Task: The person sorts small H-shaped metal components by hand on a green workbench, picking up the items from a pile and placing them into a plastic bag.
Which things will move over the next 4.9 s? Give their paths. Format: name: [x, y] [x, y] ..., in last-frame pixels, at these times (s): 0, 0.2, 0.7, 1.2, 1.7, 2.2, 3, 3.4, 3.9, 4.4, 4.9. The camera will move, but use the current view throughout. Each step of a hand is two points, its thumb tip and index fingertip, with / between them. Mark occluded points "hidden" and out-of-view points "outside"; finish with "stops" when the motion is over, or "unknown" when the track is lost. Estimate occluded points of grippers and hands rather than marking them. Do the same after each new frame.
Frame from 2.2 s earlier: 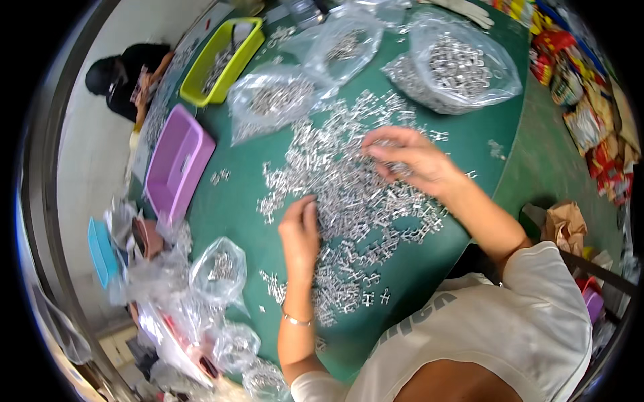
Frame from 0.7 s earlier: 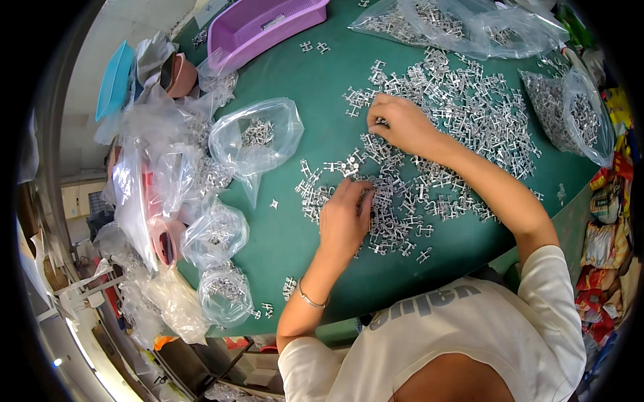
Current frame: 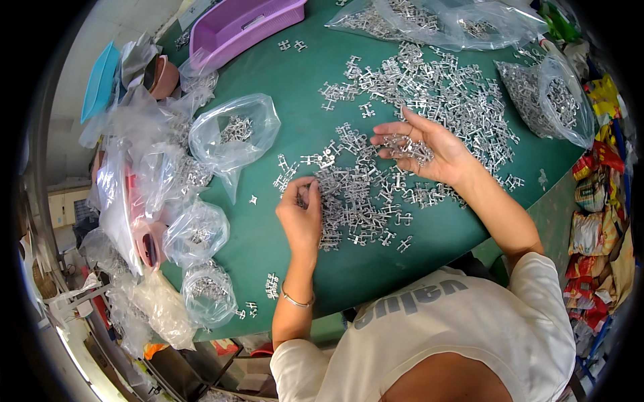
handful of H-shaped metal components: [408, 149] [420, 155] [491, 178] [485, 169] [468, 177] [448, 202] [450, 212] [453, 213] [451, 219] [438, 203] [476, 203]
left hand: [315, 185]/[312, 182] [314, 185]/[309, 178] [405, 204]/[400, 185] [407, 206]/[398, 191] [401, 207]/[399, 184] [420, 215]/[418, 191] [417, 216]/[424, 212] [415, 218]/[422, 214] [410, 219]/[415, 212] [391, 205]/[389, 192] [393, 192]/[388, 180]
right hand: [406, 106]/[374, 130] [431, 116]/[392, 129] [475, 177]/[476, 163] [473, 167]/[479, 155] [460, 180]/[460, 164] [431, 202]/[426, 203] [436, 212]/[425, 206] [435, 214]/[432, 208] [440, 205]/[436, 202] [429, 207]/[430, 191] [478, 171]/[462, 186]

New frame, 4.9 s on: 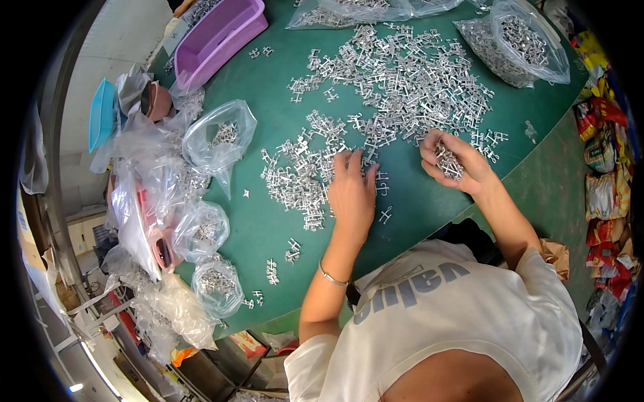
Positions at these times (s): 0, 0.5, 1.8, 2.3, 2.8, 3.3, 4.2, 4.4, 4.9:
handful of H-shaped metal components: [449, 162] [406, 185] [405, 153] [416, 164] [473, 162] [474, 145] hidden hidden hidden
small bunch of H-shaped metal components: hidden [309, 192] [323, 178] [316, 186] [354, 195] [365, 185] hidden hidden hidden
left hand: [368, 166]/[361, 156] [321, 175]/[320, 176] [330, 170]/[326, 166] [334, 175]/[332, 172] [348, 168]/[356, 156] [358, 164]/[369, 150] [372, 170]/[380, 158] [418, 141]/[412, 113] [361, 156]/[355, 136]
right hand: [444, 129]/[431, 148] [389, 188]/[389, 180] [387, 144]/[386, 142] [403, 137]/[389, 141] [488, 125]/[458, 132] [475, 121]/[462, 123] [449, 108]/[441, 84] [442, 154]/[454, 113] [415, 155]/[412, 130]

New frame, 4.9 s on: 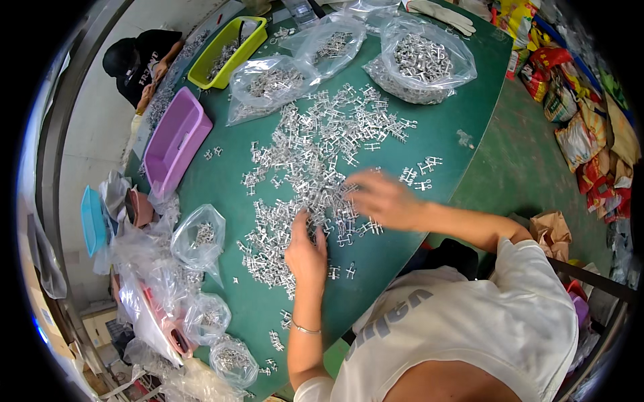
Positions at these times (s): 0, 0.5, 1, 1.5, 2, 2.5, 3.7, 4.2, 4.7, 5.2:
handful of H-shaped metal components: hidden [405, 132] [421, 165] [386, 175] [401, 142] hidden [405, 143] [410, 146] hidden hidden
left hand: [316, 227]/[305, 212] [331, 227]/[326, 216] [365, 243]/[361, 230] [370, 233]/[365, 222] [388, 224]/[379, 212] [392, 223]/[384, 208] [375, 219]/[371, 211] [368, 218]/[372, 210] [367, 229]/[368, 221] [354, 209]/[349, 195]
right hand: [360, 211]/[349, 191] [399, 136]/[396, 128] [406, 172]/[402, 158] [382, 176]/[382, 171] [387, 153]/[392, 138] [416, 128]/[409, 125] [394, 148]/[396, 146] [396, 150]/[394, 147] [361, 132]/[363, 121] [389, 136]/[386, 131]

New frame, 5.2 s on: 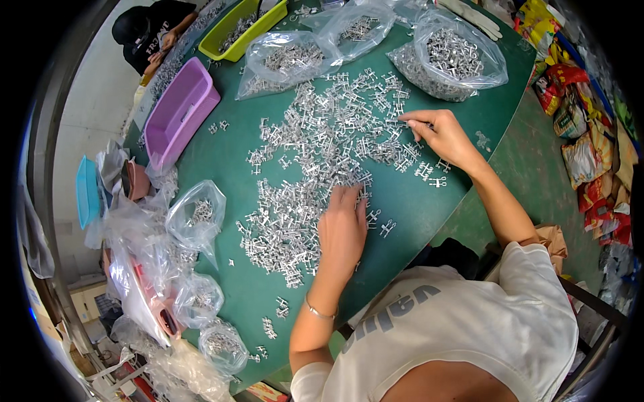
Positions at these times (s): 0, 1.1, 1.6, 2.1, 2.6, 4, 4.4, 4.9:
handful of H-shaped metal components: hidden hidden hidden [395, 146] [383, 167] [398, 190] [402, 165] [395, 174]
small bunch of H-shaped metal components: hidden hidden [332, 196] [327, 198] [321, 201] [328, 214] [339, 223] [330, 219]
left hand: [364, 200]/[360, 185] [344, 168]/[353, 164] [348, 183]/[353, 174] [326, 182]/[326, 170] [337, 185]/[343, 184] [345, 196]/[345, 188] [335, 193]/[346, 188] [343, 202]/[347, 197]
right hand: [407, 128]/[403, 123] [376, 107]/[390, 101] [374, 125]/[387, 124] [374, 154]/[376, 154] [368, 182]/[358, 170] [384, 196]/[379, 191] [384, 173]/[379, 164] [392, 160]/[388, 151]

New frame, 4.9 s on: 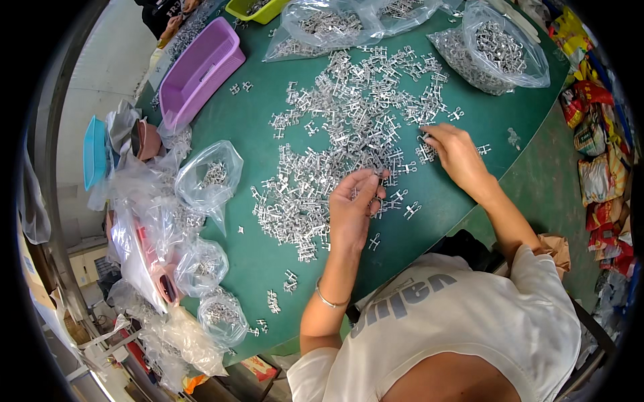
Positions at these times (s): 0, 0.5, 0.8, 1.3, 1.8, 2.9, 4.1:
handful of H-shaped metal components: [429, 155] [422, 162] [425, 132] hidden hidden hidden hidden
small bunch of H-shaped metal components: [356, 192] [361, 198] [356, 201] [355, 197] [366, 199] [372, 170] [345, 221]
left hand: [373, 176]/[377, 171] [380, 187]/[382, 181] [377, 192]/[378, 186] [373, 189]/[362, 166] [339, 173]/[367, 152] [385, 170]/[374, 161] [341, 200]/[350, 193]
right hand: [427, 140]/[423, 131] [435, 152]/[404, 142] [429, 130]/[404, 110] [373, 130]/[362, 114] [395, 171]/[392, 157] [424, 136]/[411, 134] [432, 126]/[422, 125]

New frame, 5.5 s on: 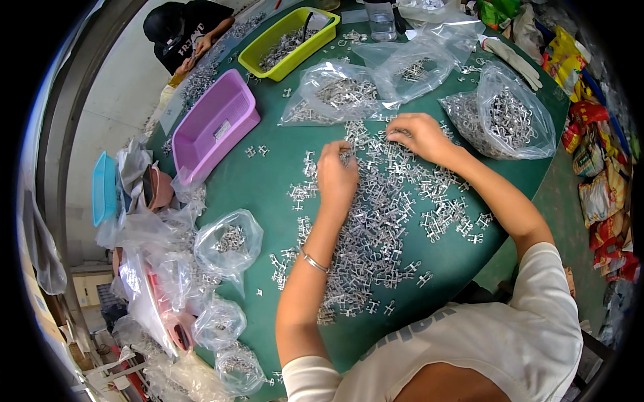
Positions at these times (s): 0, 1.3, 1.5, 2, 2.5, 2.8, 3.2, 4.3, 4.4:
left hand: [353, 160]/[347, 147] [343, 196]/[351, 176] [353, 214]/[366, 200] [340, 214]/[344, 188] [332, 219]/[339, 199] [328, 238]/[334, 217] [299, 202]/[292, 188] [297, 232]/[289, 219] [297, 228]/[290, 217]
right hand: [389, 137]/[392, 134] [402, 153]/[396, 145] [419, 199]/[409, 193] [427, 144]/[412, 132] [392, 161]/[373, 153] [409, 191]/[395, 187] [345, 163]/[331, 160] [335, 181]/[334, 184] [339, 186]/[334, 193]

